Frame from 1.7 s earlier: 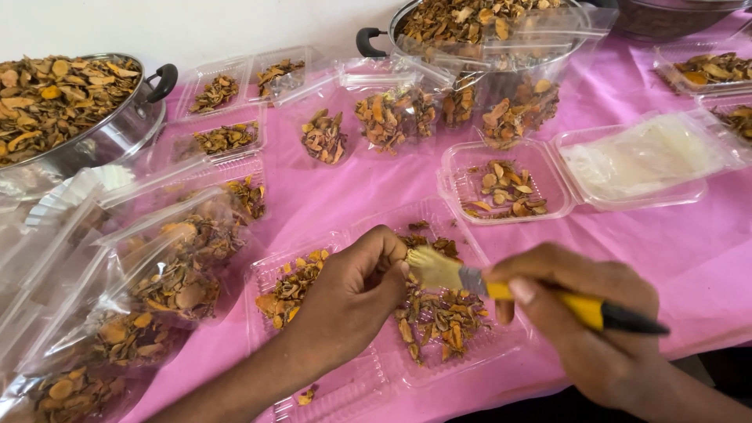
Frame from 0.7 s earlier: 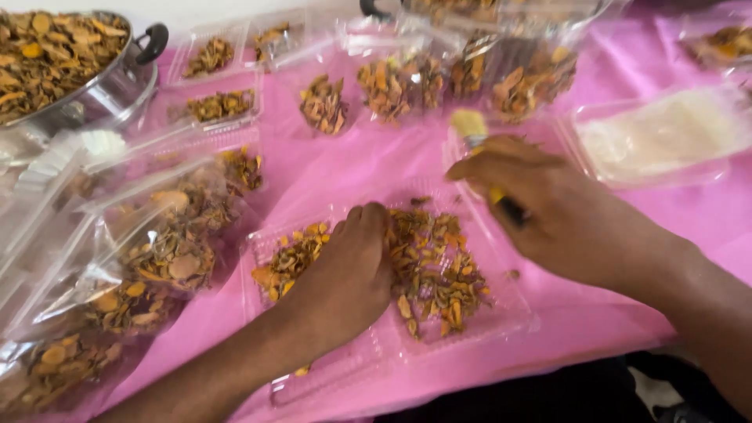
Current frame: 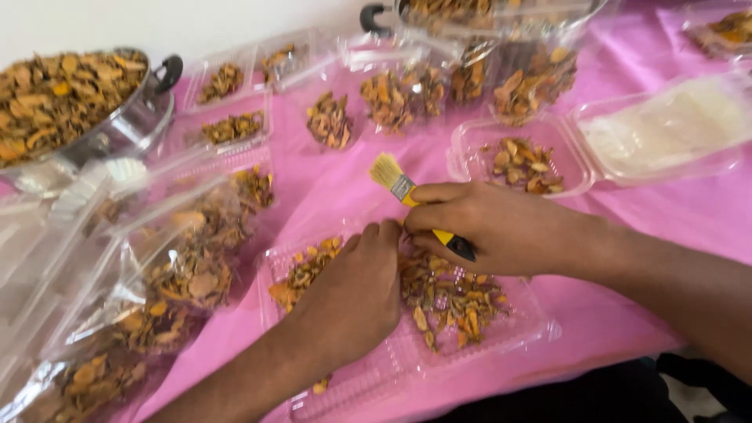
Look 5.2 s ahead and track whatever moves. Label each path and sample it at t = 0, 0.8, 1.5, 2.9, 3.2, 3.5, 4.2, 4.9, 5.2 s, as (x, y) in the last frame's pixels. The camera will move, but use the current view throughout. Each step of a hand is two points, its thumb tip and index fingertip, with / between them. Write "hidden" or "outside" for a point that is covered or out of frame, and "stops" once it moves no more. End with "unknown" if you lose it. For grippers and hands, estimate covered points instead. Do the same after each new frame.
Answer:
yellow-handled paintbrush: (421, 210) (430, 213) (432, 225) (462, 190) (465, 192) (468, 191) (546, 254) (489, 239) (593, 217)
orange dried turmeric slice: hidden hidden hidden hidden (438, 234) (430, 229) (423, 223) (442, 248) (439, 235)
left hand: (384, 268)/(401, 254) (375, 284)/(398, 253) (383, 280)/(396, 258) (418, 244)/(429, 244) (435, 239)/(431, 248) (428, 236)/(425, 244) (415, 229)/(406, 246) (432, 248)/(424, 269) (428, 238)/(408, 271)
right hand: (418, 245)/(418, 243) (427, 228)/(404, 223) (421, 285)/(418, 278) (459, 247)/(454, 248) (453, 230)/(445, 233) (440, 230)/(432, 220) (582, 252)/(510, 228) (460, 265)/(454, 249) (572, 218)/(553, 178)

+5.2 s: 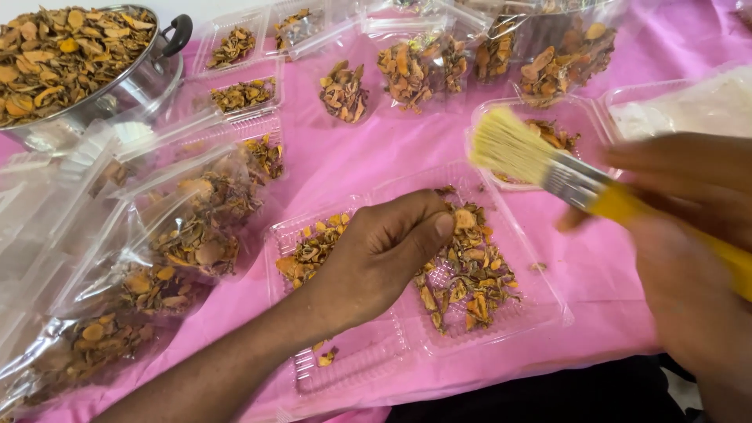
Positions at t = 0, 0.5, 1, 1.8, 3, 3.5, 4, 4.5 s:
yellow-handled paintbrush: (635, 209) (598, 282) (527, 228) (501, 244) (524, 223) (527, 234) (557, 316) (616, 279)
orange dried turmeric slice: (463, 219) (474, 227) (485, 235) hidden hidden hidden hidden hidden
pale dried turmeric slice: hidden hidden hidden hidden (466, 259) (474, 267) (461, 249) (448, 231)
left hand: (451, 222)/(428, 255) (446, 230)/(463, 242) (462, 247)/(471, 261) (429, 253)/(433, 248) (450, 255)/(460, 263) (463, 263)/(464, 274) (442, 238)/(450, 242) (440, 233)/(445, 230)
right hand: (611, 209)/(594, 165) (636, 286)/(580, 234) (491, 245)/(486, 226) (557, 290)/(466, 311) (481, 268)/(474, 261) (491, 277)/(483, 270) (626, 375)/(555, 298) (640, 298)/(573, 266)

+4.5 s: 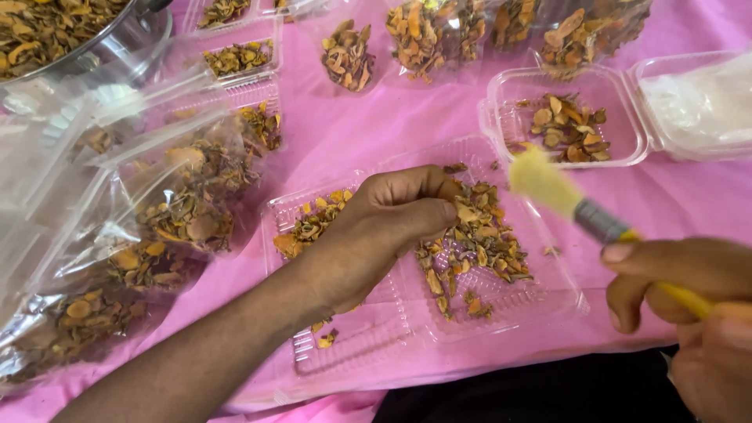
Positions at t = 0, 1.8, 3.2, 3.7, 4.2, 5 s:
yellow-handled paintbrush: (652, 270) hidden (488, 195) (480, 193) (508, 201) (615, 282)
left hand: (456, 215)/(462, 212) (456, 228)/(444, 238) (417, 229)/(424, 225) (422, 218)/(429, 222) (450, 221)/(434, 237) (442, 228)/(422, 231)

